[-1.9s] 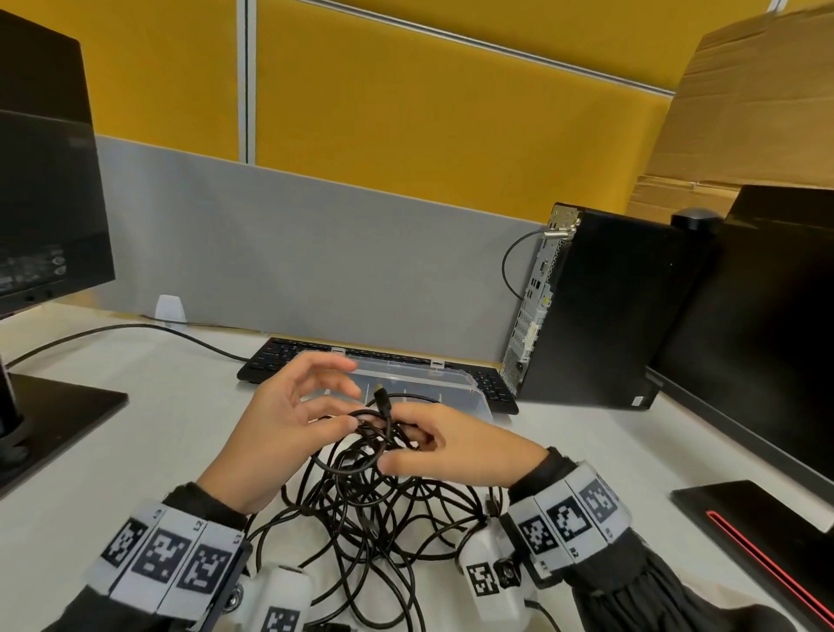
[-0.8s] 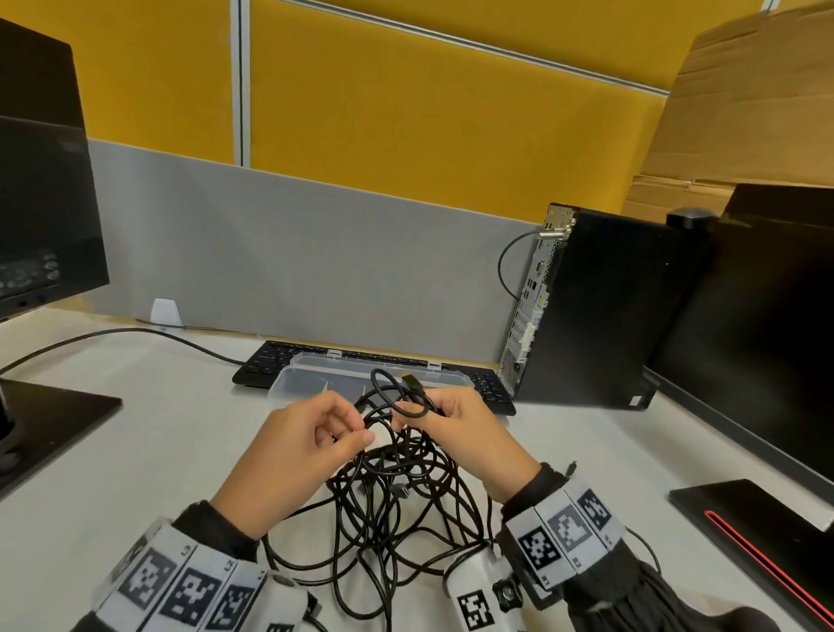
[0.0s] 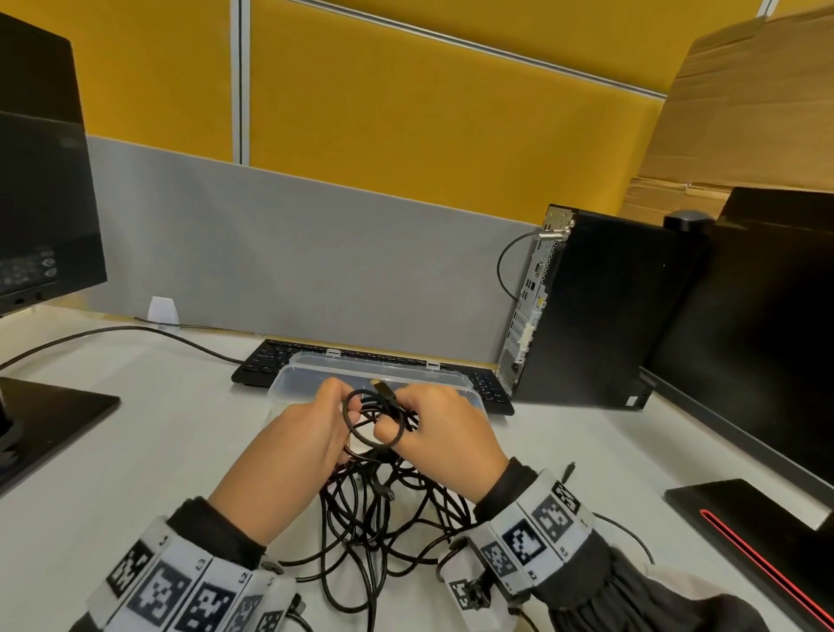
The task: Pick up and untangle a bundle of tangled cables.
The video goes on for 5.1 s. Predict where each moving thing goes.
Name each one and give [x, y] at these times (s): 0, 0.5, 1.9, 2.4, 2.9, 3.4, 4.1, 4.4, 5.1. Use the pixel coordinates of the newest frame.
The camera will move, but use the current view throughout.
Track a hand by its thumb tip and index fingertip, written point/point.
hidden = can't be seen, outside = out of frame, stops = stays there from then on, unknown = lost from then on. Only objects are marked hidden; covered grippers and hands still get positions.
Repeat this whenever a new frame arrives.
tangled bundle of black cables: [380, 495] [411, 478] [402, 491] [420, 482] [404, 501] [406, 480] [411, 492] [409, 490] [419, 491]
left hand: [356, 404]/[359, 402] [344, 365]/[312, 413] [341, 373]/[347, 402] [239, 351]/[246, 319] [403, 424]/[410, 422] [309, 355]/[331, 379] [402, 418]/[409, 398] [325, 364]/[346, 386] [406, 434]/[400, 389]
right hand: [375, 414]/[388, 422] [459, 409]/[464, 429] [418, 413]/[415, 416] [459, 406]/[467, 423] [416, 412]/[409, 404] [452, 400]/[447, 407] [430, 410]/[430, 404] [446, 404]/[445, 416] [445, 408]/[443, 407]

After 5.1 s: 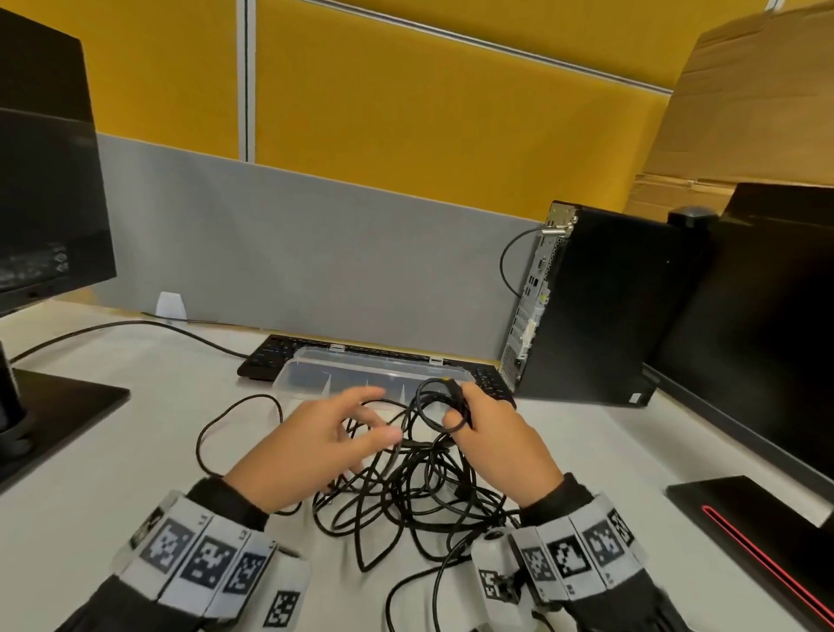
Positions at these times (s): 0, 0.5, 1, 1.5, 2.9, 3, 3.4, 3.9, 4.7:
tangled bundle of black cables: [420, 482] [416, 479] [427, 475] [443, 481] [473, 463] [479, 466] [503, 473] [505, 473] [496, 471]
single thin black cable: hidden hidden hidden [240, 412] [291, 447] [279, 445] [254, 442] [360, 511] [353, 488]
left hand: [406, 425]/[401, 381] [358, 405]/[345, 420] [357, 447]/[348, 439] [182, 312]/[211, 331] [304, 333]/[291, 365] [272, 320]/[265, 347] [247, 318]/[247, 341] [408, 420]/[435, 364] [429, 399]/[413, 406]
right hand: [446, 401]/[444, 400] [448, 400]/[442, 398] [471, 402]/[466, 407] [499, 401]/[491, 398] [550, 399]/[554, 416] [562, 403]/[565, 419] [585, 406]/[589, 419] [573, 403]/[575, 418] [574, 405]/[569, 415]

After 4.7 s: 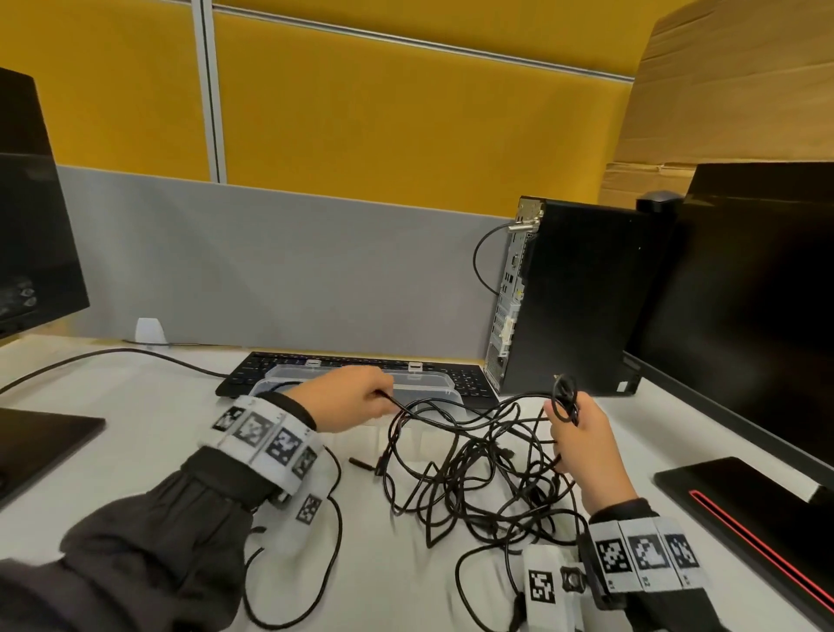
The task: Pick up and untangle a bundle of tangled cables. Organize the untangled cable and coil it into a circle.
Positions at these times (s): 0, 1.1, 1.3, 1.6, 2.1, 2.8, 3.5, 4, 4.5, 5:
tangled bundle of black cables: [476, 472] [453, 479] [451, 485] [456, 482] [456, 479] [474, 463] [475, 469] [464, 455] [446, 483] [405, 506]
single thin black cable: [326, 502] [317, 424] [315, 427] [326, 443] [360, 500] [270, 489] [258, 499] [230, 499] [216, 500] [273, 440]
left hand: [400, 405]/[383, 413] [349, 305]/[331, 324] [352, 312]/[341, 331] [358, 348]/[353, 348] [451, 431]/[419, 417] [427, 476]/[411, 435] [457, 476]/[419, 433] [420, 442]/[395, 422] [423, 404]/[396, 417] [336, 285]/[326, 322]
right hand: [549, 399]/[545, 409] [466, 416]/[470, 385] [459, 436]/[463, 438] [453, 444]/[450, 426] [467, 383]/[462, 398] [517, 356]/[503, 365] [505, 366]/[495, 365] [518, 356]/[506, 359] [537, 319]/[530, 327] [404, 369]/[405, 338]

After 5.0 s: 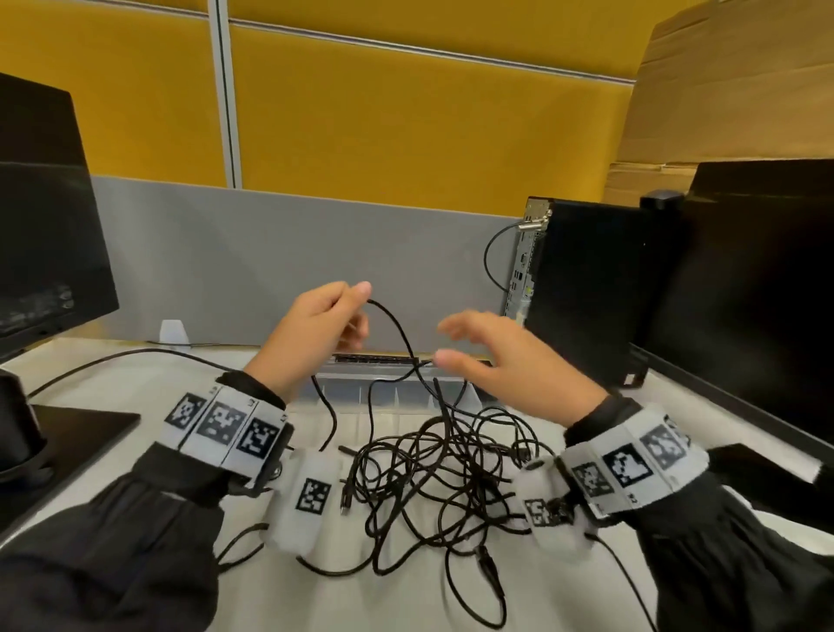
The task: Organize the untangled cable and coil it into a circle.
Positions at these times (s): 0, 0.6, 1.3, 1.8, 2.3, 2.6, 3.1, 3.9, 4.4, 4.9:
tangled bundle of black cables: [437, 482] [504, 486] [489, 493] [480, 490] [478, 486] [478, 486] [491, 492] [460, 486] [446, 484] [436, 503]
single thin black cable: [326, 417] [263, 477] [300, 511] [187, 422] [181, 412] [166, 407] stops
left hand: [366, 281]/[359, 315] [249, 284]/[237, 320] [286, 516]/[298, 482] [200, 374]/[202, 374] [191, 385]/[137, 357] [369, 383]/[368, 347] [464, 463]/[462, 406] [449, 395]/[440, 360] [382, 333]/[401, 355] [349, 361]/[336, 376]
right hand: [433, 356]/[430, 330] [534, 398]/[537, 403] [491, 431]/[496, 402] [480, 423]/[484, 392] [477, 418]/[483, 379] [492, 425]/[500, 387] [494, 379]/[481, 378] [518, 288]/[511, 279] [511, 428]/[520, 460] [608, 346]/[618, 364]

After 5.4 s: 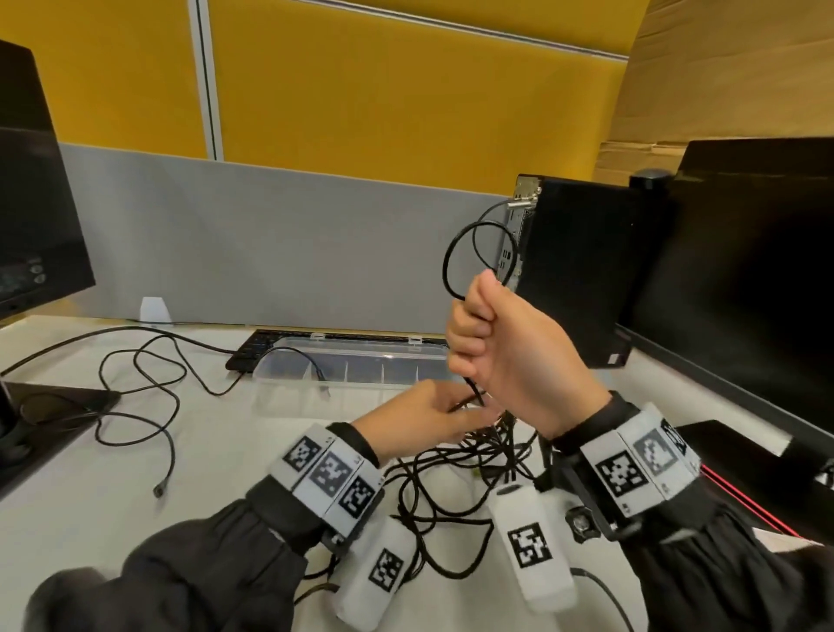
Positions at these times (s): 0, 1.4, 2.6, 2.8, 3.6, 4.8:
tangled bundle of black cables: [456, 480] [435, 473] [413, 479] [414, 474] [413, 475] [388, 472]
left hand: [501, 412]/[498, 420] [442, 479]/[445, 464] [357, 411]/[356, 423] [348, 397]/[360, 412] [352, 381]/[371, 389] [340, 398]/[354, 402]
right hand: [477, 273]/[486, 316] [471, 372]/[466, 385] [566, 211]/[538, 246] [601, 229]/[564, 238] [474, 356]/[433, 289] [363, 418]/[371, 415]

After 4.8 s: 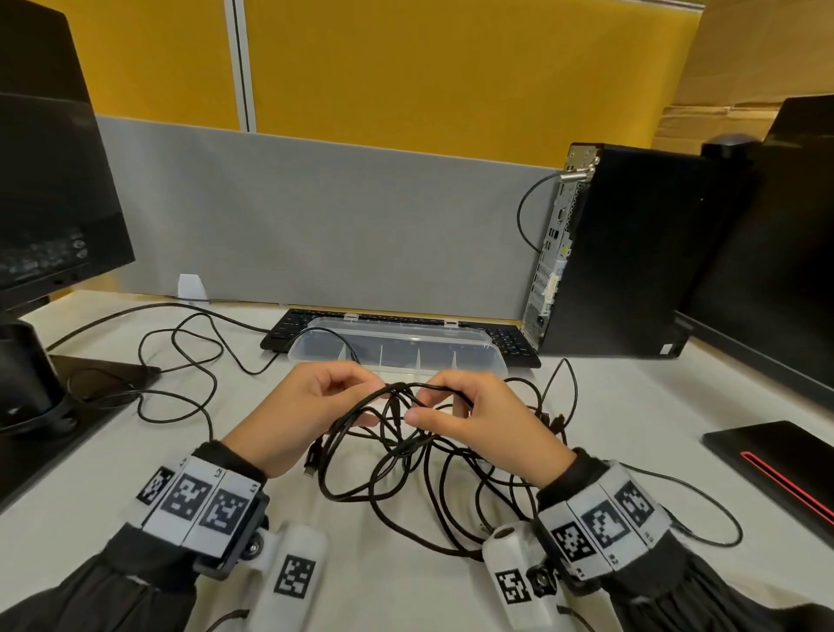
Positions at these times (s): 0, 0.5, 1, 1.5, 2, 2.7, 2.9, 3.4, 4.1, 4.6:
tangled bundle of black cables: [427, 463] [412, 467] [434, 443] [460, 430] [461, 427] [438, 459] [435, 460] [459, 431] [492, 427] [477, 423]
left hand: [380, 385]/[394, 390] [376, 410]/[380, 396] [370, 367]/[348, 406] [340, 380]/[328, 384] [342, 390]/[306, 360] [357, 373]/[314, 351] [369, 371]/[317, 350] [426, 422]/[415, 375] [374, 353]/[394, 357] [404, 358]/[382, 389]
right hand: [405, 408]/[413, 404] [380, 429]/[390, 421] [435, 387]/[450, 396] [473, 369]/[486, 378] [485, 369]/[490, 371] [390, 390]/[391, 351] [366, 374]/[387, 384] [422, 301]/[415, 329] [543, 288]/[534, 320] [549, 306]/[547, 320]

